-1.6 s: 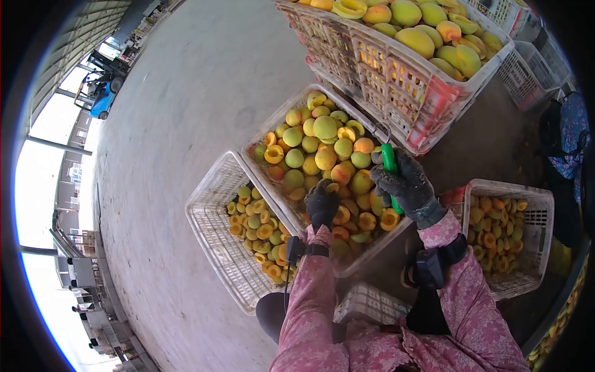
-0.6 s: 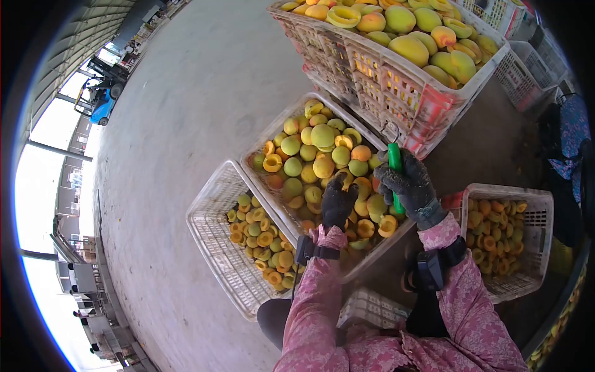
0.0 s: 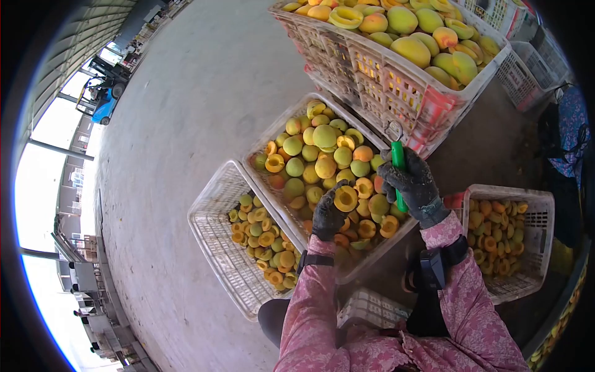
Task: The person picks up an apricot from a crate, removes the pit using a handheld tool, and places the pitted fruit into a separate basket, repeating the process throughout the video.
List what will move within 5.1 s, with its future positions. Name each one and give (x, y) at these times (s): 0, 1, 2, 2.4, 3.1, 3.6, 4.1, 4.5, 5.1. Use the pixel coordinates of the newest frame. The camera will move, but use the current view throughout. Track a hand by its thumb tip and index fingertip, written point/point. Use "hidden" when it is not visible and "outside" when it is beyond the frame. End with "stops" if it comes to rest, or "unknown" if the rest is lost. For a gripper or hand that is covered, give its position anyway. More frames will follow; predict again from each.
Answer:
green-handled pitting tool: (398, 159) (395, 156) (400, 155) (395, 153) (392, 156) (390, 156) (387, 157) (382, 161) (381, 163)
large green-skinned apricot half: (324, 136) (324, 136) (324, 136) (327, 131) (319, 162) hidden hidden hidden hidden
yellow-green apricot half: hidden hidden hidden hidden hidden hidden (283, 139) (292, 156) (319, 170)
left hand: (350, 201)/(344, 184) (354, 198)/(355, 186) (342, 190)/(332, 179) (337, 141)/(323, 118) (307, 174)/(319, 141) (320, 201)/(305, 189) (300, 148)/(290, 132) (287, 157)/(292, 141) (325, 172)/(321, 144)
right hand: (386, 167)/(384, 153) (382, 166)/(382, 153) (388, 164)/(387, 152) (383, 162)/(383, 150) (381, 166)/(381, 151) (379, 164)/(378, 155) (375, 165)/(375, 154) (371, 169)/(371, 158) (369, 174)/(371, 161)

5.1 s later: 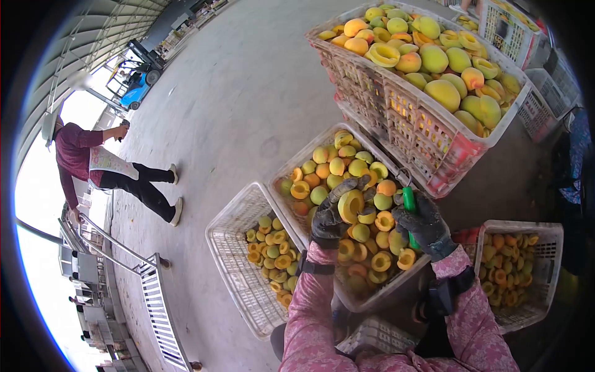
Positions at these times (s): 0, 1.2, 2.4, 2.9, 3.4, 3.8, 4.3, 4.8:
green-handled pitting tool: (409, 202) (401, 210) (373, 238) (368, 248) (369, 253) (371, 274) stops
yellow-green apricot half: (351, 206) (377, 218) (350, 230) (351, 231) (341, 225) hidden hidden hidden
left hand: (357, 208)/(354, 180) (363, 208)/(384, 192) (333, 209)/(357, 201) (333, 215)/(349, 206) (329, 210)/(340, 207) (359, 228)/(365, 219) (326, 189)/(313, 186) (306, 198)/(319, 187)
right hand: (397, 212)/(399, 199) (389, 230)/(390, 205) (374, 257)/(369, 235) (366, 266)/(366, 240) (372, 270)/(365, 259) (377, 287)/(369, 271) (376, 280)/(368, 267) (377, 279)/(373, 264)

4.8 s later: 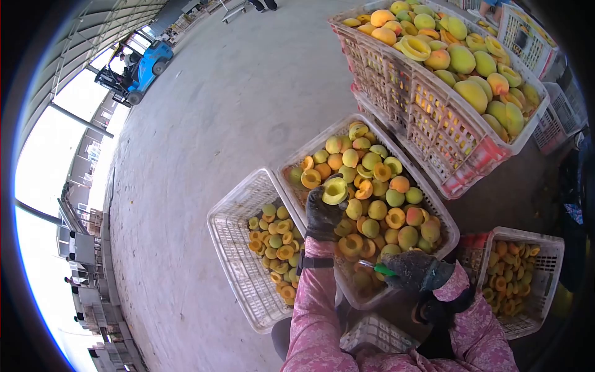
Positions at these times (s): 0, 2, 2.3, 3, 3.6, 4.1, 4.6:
green-handled pitting tool: (382, 270) (424, 206) (414, 215) (414, 219) (415, 220) (416, 223) (409, 224)
yellow-orange apricot half: hidden (347, 151) (355, 193) (379, 209) (393, 222) (399, 225) (396, 235)
left hand: (320, 188)/(334, 178) (355, 149)/(344, 147) (342, 175)/(360, 174) (358, 196)/(383, 182) (411, 246)/(383, 181) (413, 242)/(395, 191) (399, 231)/(411, 217)
right hand: (389, 278)/(386, 262) (413, 212)/(415, 201) (404, 226)/(404, 215) (405, 232)/(402, 218) (409, 232)/(405, 220) (412, 229)/(405, 222) (401, 239)/(399, 230)

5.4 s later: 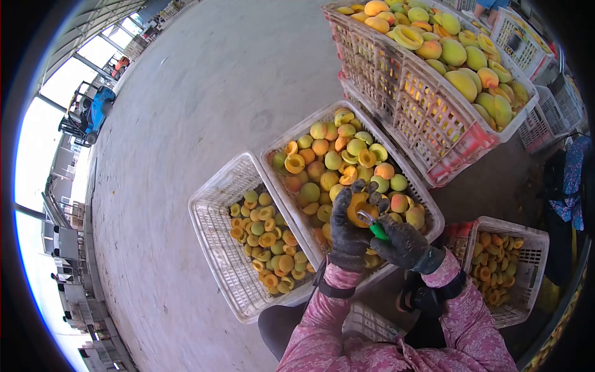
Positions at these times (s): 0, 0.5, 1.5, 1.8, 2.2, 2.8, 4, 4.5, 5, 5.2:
green-handled pitting tool: (377, 229) (372, 232) (391, 211) (395, 206) (394, 207) (394, 208) (372, 231) (373, 230) (396, 209) (408, 199)
golden apricot half: hidden hidden hidden (329, 164) (344, 181) (360, 191) hidden hidden hidden hidden
left hand: (343, 193)/(362, 182) (346, 193)/(355, 181) (341, 158)/(327, 146) (333, 166)/(332, 154) (324, 173)/(348, 161) (355, 201)/(361, 169) (327, 154)/(332, 152) (366, 147)/(360, 130) (357, 156)/(355, 142) (350, 161)/(361, 152)
right hand: (375, 245)/(376, 223) (370, 245)/(372, 222) (386, 226)/(391, 204) (388, 223)/(389, 209) (387, 226)/(385, 216) (387, 228)/(385, 220) (371, 249)/(376, 222) (375, 246)/(376, 227) (387, 224)/(391, 208) (394, 216)/(396, 206)

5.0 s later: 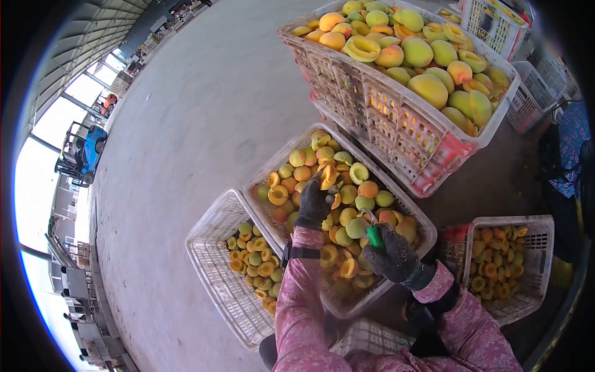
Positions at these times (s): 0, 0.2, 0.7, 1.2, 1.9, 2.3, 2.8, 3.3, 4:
green-handled pitting tool: (374, 235) (387, 222) (390, 222) (377, 232) (375, 236) (377, 232) (383, 228) (387, 224) (388, 224)
blushed orange apricot half: (327, 176) (331, 188) (334, 198) hidden hidden hidden hidden hidden hidden
yellow apricot half: hidden hidden hidden hidden (297, 175) (310, 184) (326, 199) (290, 213) hidden
left hand: (332, 183)/(329, 168) (324, 191)/(334, 180) (338, 208)/(339, 189) (322, 174)/(317, 170) (299, 179)/(290, 168) (313, 188)/(302, 173) (320, 201)/(327, 182) (294, 216)/(285, 206) (316, 200)/(307, 190)
right hand: (366, 252)/(369, 235) (373, 242)/(374, 231) (379, 233)/(381, 222) (371, 250)/(370, 238) (365, 255)/(369, 234) (371, 251)/(367, 239) (371, 244)/(375, 227) (376, 241)/(378, 226) (377, 242)/(378, 229)

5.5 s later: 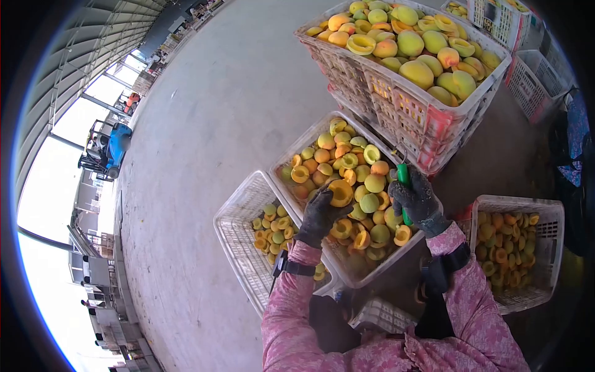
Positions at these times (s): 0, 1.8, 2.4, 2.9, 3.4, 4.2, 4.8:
green-handled pitting tool: (403, 179) (396, 177) (393, 177) (394, 176) (392, 177) (397, 175) (391, 183)
left hand: (339, 195)/(339, 183) (306, 197)/(322, 195) (350, 230)/(346, 210) (311, 207)/(299, 188) (327, 198)/(318, 192) (343, 171)/(339, 159) (318, 174)/(321, 162)
right hand: (394, 185)/(393, 174) (387, 182)/(387, 170) (386, 183)/(385, 171) (386, 182)/(385, 172) (383, 183)/(384, 170) (389, 182)/(390, 172) (383, 201)/(384, 191)

